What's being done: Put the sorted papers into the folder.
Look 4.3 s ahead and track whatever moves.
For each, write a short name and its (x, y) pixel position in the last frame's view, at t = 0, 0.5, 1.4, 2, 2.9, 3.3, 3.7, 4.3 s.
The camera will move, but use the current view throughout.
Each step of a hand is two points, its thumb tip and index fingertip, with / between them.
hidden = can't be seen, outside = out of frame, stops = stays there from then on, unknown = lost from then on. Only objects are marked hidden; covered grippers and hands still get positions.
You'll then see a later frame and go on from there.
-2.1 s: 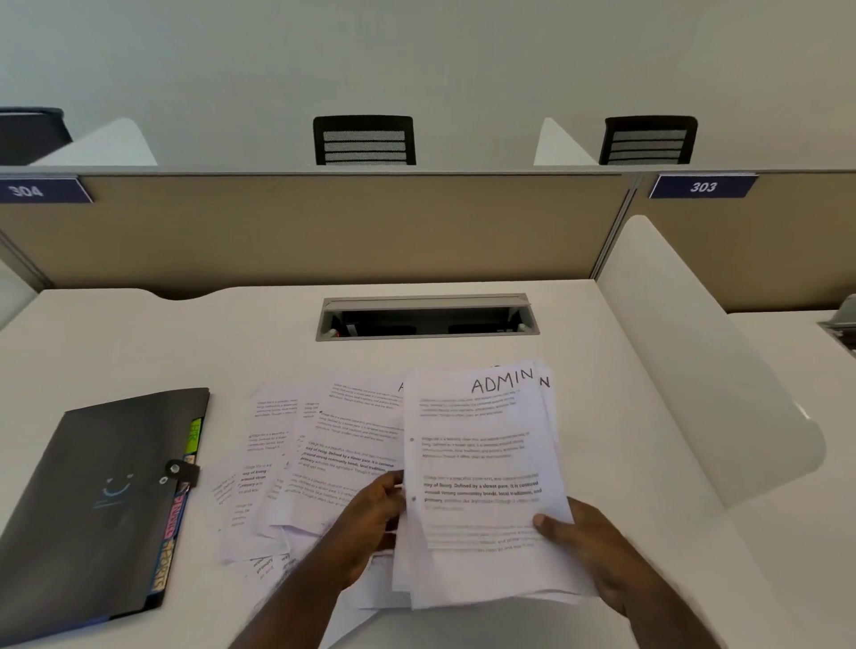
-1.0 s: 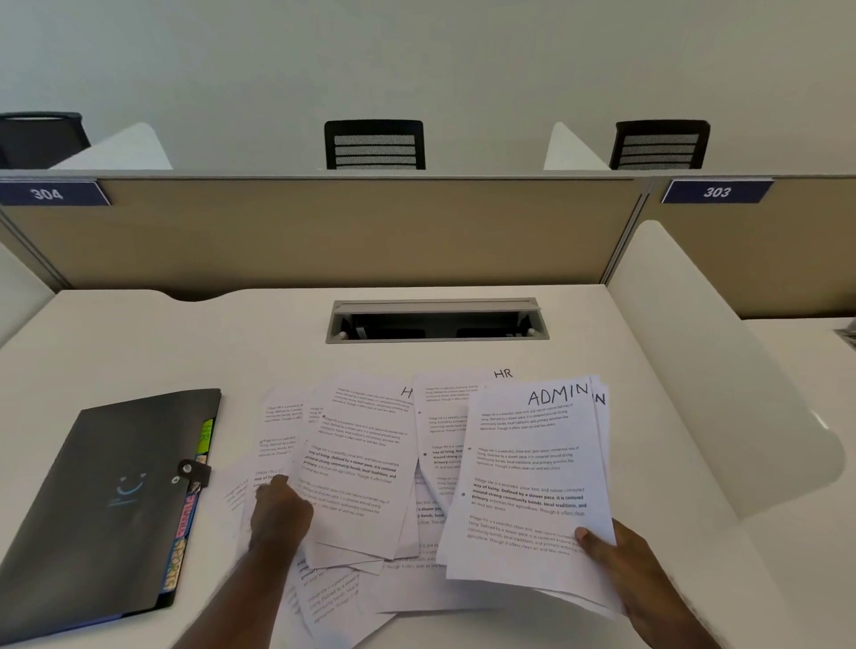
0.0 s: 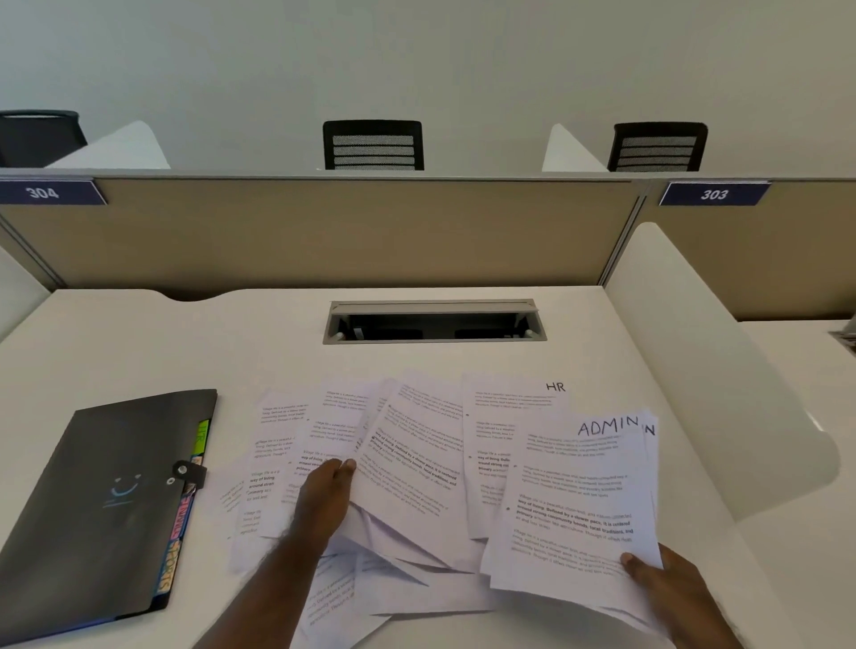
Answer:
stack of papers marked ADMIN: (578, 511) (630, 519) (572, 502) (577, 476) (582, 485) (576, 483) stops
printed sheet marked HR: (412, 471) (397, 449) (400, 443) (400, 443) (400, 443) (377, 437) (381, 432) (323, 388)
printed sheet marked HR: (502, 442) (576, 464) stops
printed sheet marked SPORTS: hidden (336, 419) (287, 404) (373, 411) (446, 462) stops
left hand: (347, 461)/(356, 470) (329, 458)/(328, 465) (242, 427)/(240, 429) (318, 428)/(325, 423) (372, 484)/(334, 461) (356, 480)/(348, 471) (346, 475)/(347, 463) (286, 438)/(300, 428)
right hand: (621, 558)/(624, 544) (682, 576)/(692, 566) (619, 562)/(621, 547) (614, 539)/(616, 527) (617, 548)/(622, 540) (609, 545)/(615, 534) (618, 547)/(622, 535) (612, 543)/(616, 533)

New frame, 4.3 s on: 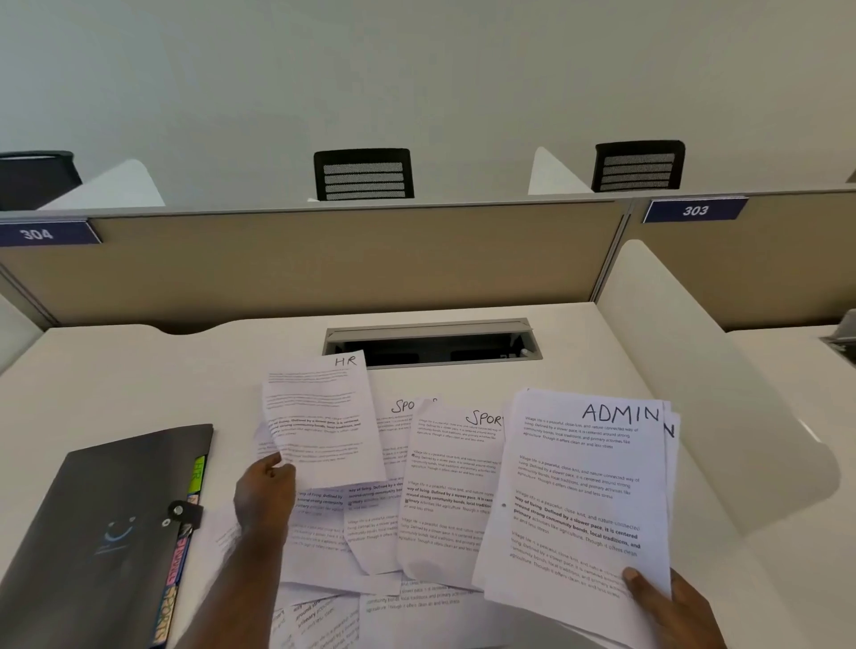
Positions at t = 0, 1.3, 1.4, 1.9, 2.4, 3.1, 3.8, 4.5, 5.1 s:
stack of papers marked ADMIN: (580, 508) (571, 513) (568, 511) (570, 515) (553, 514) (502, 490) (402, 508) (420, 438) (415, 450)
printed sheet marked HR: (324, 420) (446, 477) stops
printed sheet marked ADMIN: (314, 535) (314, 535) (314, 535) (298, 495) (260, 495) (412, 469) (375, 500) hidden hidden
left hand: (287, 472)/(301, 461) (307, 550)/(262, 532) (308, 550)/(265, 537) (271, 534)/(264, 523) (225, 552)/(220, 538) (363, 524)/(360, 507) (349, 507)/(352, 484) (375, 462)/(372, 428) (367, 475)/(375, 456)
right hand: (622, 572)/(626, 560) (605, 570)/(609, 564) (603, 567)/(605, 560) (608, 575)/(611, 567) (590, 560)/(595, 559) (490, 529)/(487, 512) (478, 523)/(464, 503) (452, 465)/(460, 437) (449, 477)/(455, 452)

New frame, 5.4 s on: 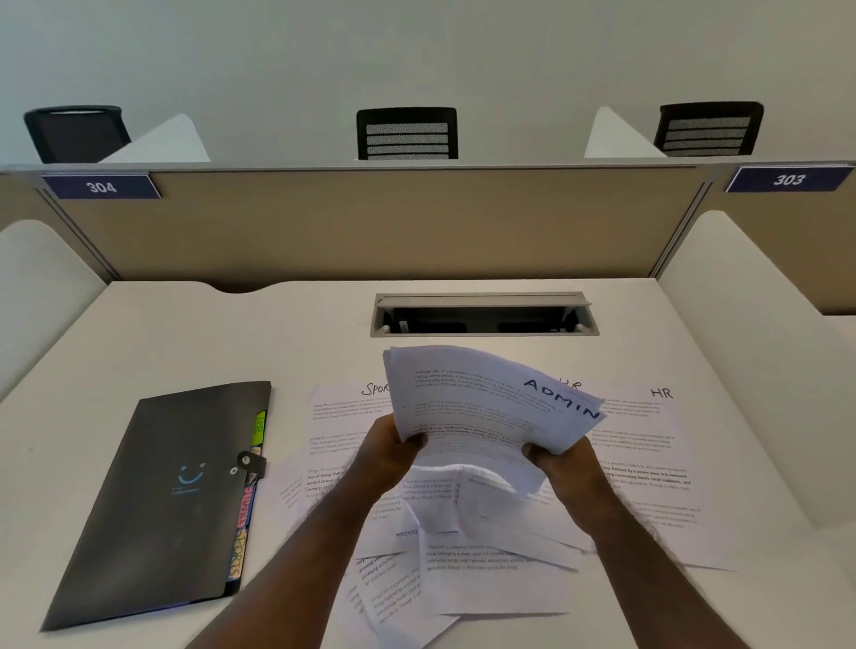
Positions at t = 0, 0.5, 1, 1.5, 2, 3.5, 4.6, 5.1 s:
stack of papers marked ADMIN: (483, 415) (452, 415) (357, 460) (359, 466) (350, 462) (217, 481) hidden hidden
black expanding folder with smiley: (174, 492) (174, 492) (174, 492) (171, 495) (154, 490) (167, 488) (175, 489) (175, 489)
left hand: (421, 439)/(433, 419) (392, 433)/(402, 417) (226, 488)/(231, 472) (239, 509)/(217, 487) (167, 471)/(168, 448) (190, 487)/(189, 438) (240, 500)/(244, 467) (427, 549)/(413, 491)
right hand: (520, 448)/(523, 417) (489, 425)/(489, 413) (404, 484)/(397, 460) (404, 487)/(397, 464) (395, 480)/(389, 458) (223, 487)/(220, 473) (470, 532)/(494, 474) (493, 593)/(505, 531)

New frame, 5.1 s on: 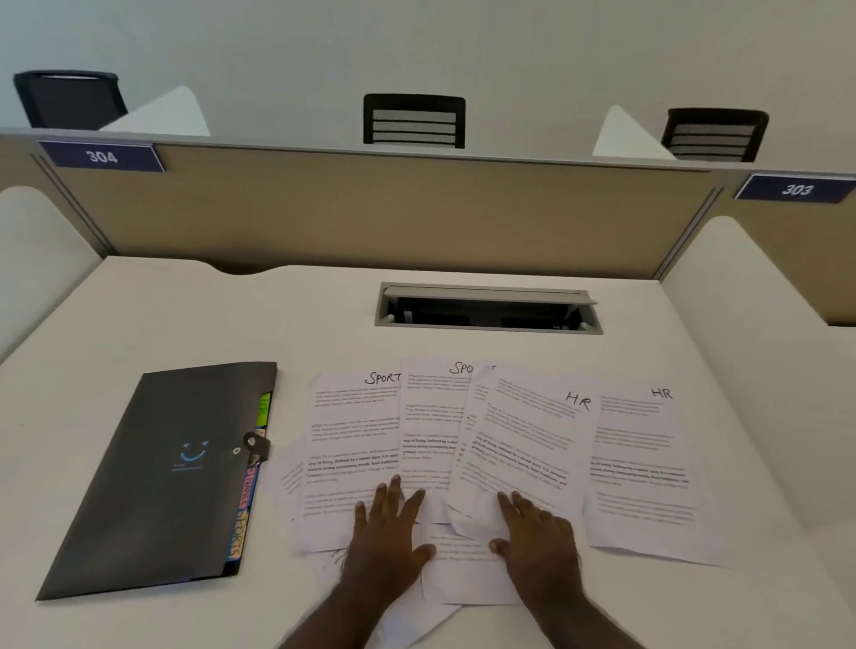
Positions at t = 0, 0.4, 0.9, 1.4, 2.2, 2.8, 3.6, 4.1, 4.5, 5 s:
printed sheet marked HR: (524, 452) (530, 452) (493, 450) (385, 482) (379, 489) (411, 494) (402, 464) hidden hidden hidden
printed sheet marked HR: (645, 468) (645, 468) (645, 468) (645, 468) (629, 461) (627, 426) (453, 485) (490, 483) (572, 474) (594, 490)
printed sheet marked SPORTS: (471, 428) (471, 428) (471, 428) (523, 457) (599, 398) stops
printed sheet marked SPORTS: (431, 435) (431, 435) (431, 435) (431, 435) (431, 435) (431, 435) (431, 435) (445, 436) (460, 438) (518, 434)
left hand: (431, 539)/(417, 481) (436, 533)/(418, 484) (421, 436)/(436, 443) (342, 489)/(348, 464) (335, 493)/(335, 469) (368, 496)/(368, 470) (416, 475)/(420, 460) (445, 479)/(451, 461) (425, 482)/(414, 458) (473, 502)/(465, 451)
right hand: (494, 583)/(507, 523) (525, 507)/(517, 512) (521, 517)/(498, 494) (519, 539)/(540, 473) (614, 499)/(621, 476) (614, 456)/(616, 434) (437, 567)/(419, 510) (551, 514)/(542, 498) (625, 527)/(618, 514) (635, 545)/(626, 529)

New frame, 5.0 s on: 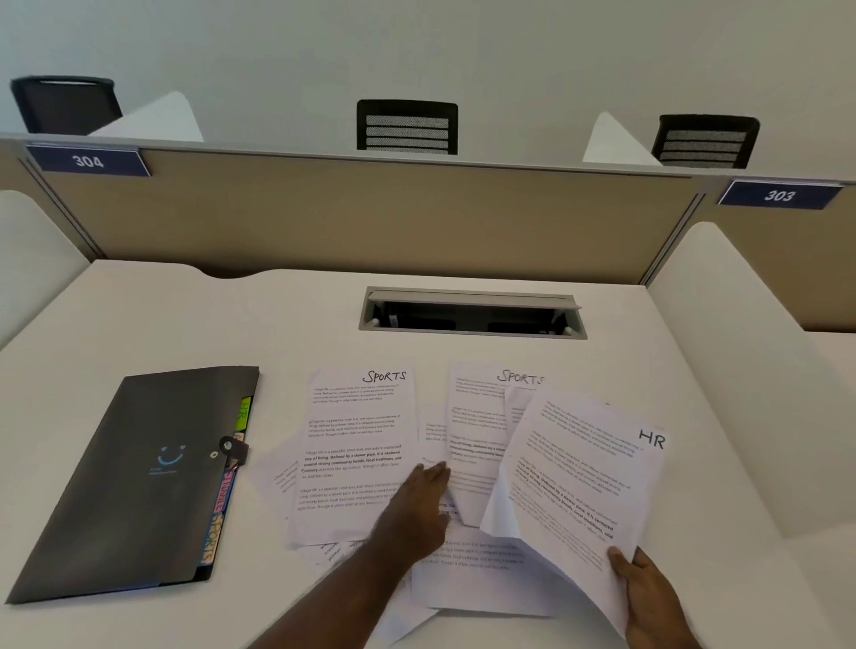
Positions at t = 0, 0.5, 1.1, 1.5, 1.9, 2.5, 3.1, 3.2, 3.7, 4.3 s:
printed sheet marked HR: (575, 495) (575, 500) (576, 499) (574, 499) (570, 499) (566, 499) (566, 500) (567, 498) (546, 474) hidden
printed sheet marked SPORTS: (356, 455) (358, 452) (360, 463) (360, 463) (362, 461) (409, 427) stops
printed sheet marked HR: (475, 565) (475, 565) (475, 565) (475, 565) (472, 545) (451, 522) (344, 471) (331, 461) (481, 442) (481, 504)
left hand: (448, 507)/(442, 456) (443, 518)/(411, 483) (455, 548)/(420, 485) (469, 546)/(410, 484) (459, 541)/(415, 485) (413, 529)/(409, 487) (299, 501)/(299, 473) (289, 497)/(290, 468) (396, 475)/(396, 446) (413, 522)/(410, 484)
right hand: (610, 551)/(602, 535) (614, 556)/(608, 543) (616, 555)/(611, 548) (612, 555)/(606, 544) (610, 558)/(604, 548) (610, 554)/(604, 544) (610, 552)/(608, 547) (609, 551)/(607, 544) (546, 519)/(539, 502) (522, 553)/(518, 531)

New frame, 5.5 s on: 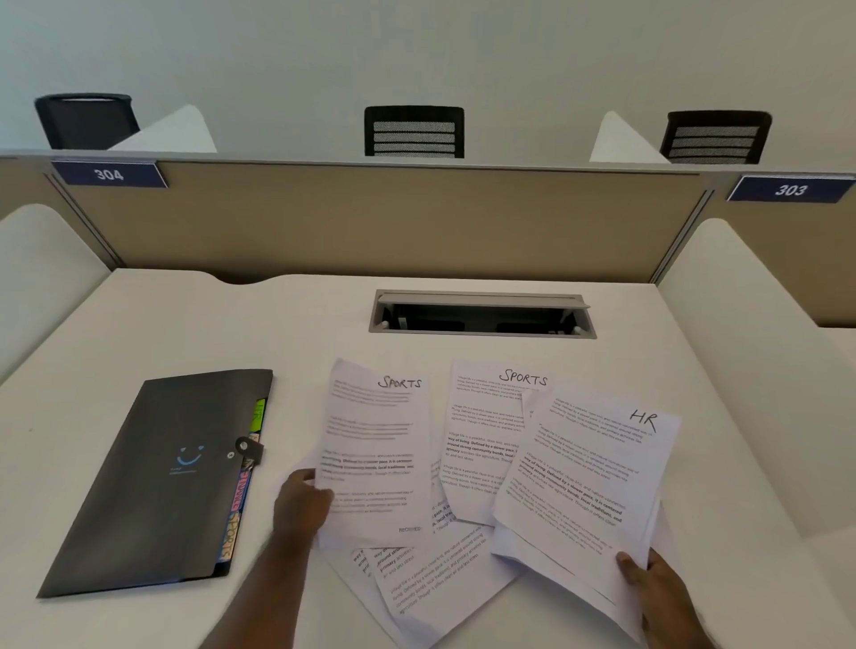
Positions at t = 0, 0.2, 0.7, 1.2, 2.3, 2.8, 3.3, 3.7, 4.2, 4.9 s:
printed sheet marked SPORTS: (377, 452) (325, 424) (419, 416) (466, 471) stops
printed sheet marked HR: (588, 488) (588, 489) (606, 484) (685, 471) (504, 462) hidden hidden hidden hidden hidden
printed sheet marked HR: (435, 565) (435, 565) (435, 565) (435, 565) (322, 424) (441, 458) (438, 450) (451, 381) (453, 387) (326, 420)
left hand: (324, 494)/(322, 477) (288, 476)/(292, 464) (386, 456)/(393, 444) (382, 481)/(330, 453) (272, 352)/(267, 342) (380, 369)/(363, 363) (401, 415)/(394, 396) (412, 382)/(411, 357) (422, 392)/(420, 371) (292, 382)/(300, 381)
right hand: (620, 554)/(619, 547) (619, 553)/(617, 546) (627, 553)/(633, 548) (685, 557)/(689, 541) (548, 509)/(543, 492) (501, 487)/(483, 482) (503, 461)/(485, 457) (494, 416)/(497, 395) (484, 411)/(489, 392) (392, 428)/(393, 421)

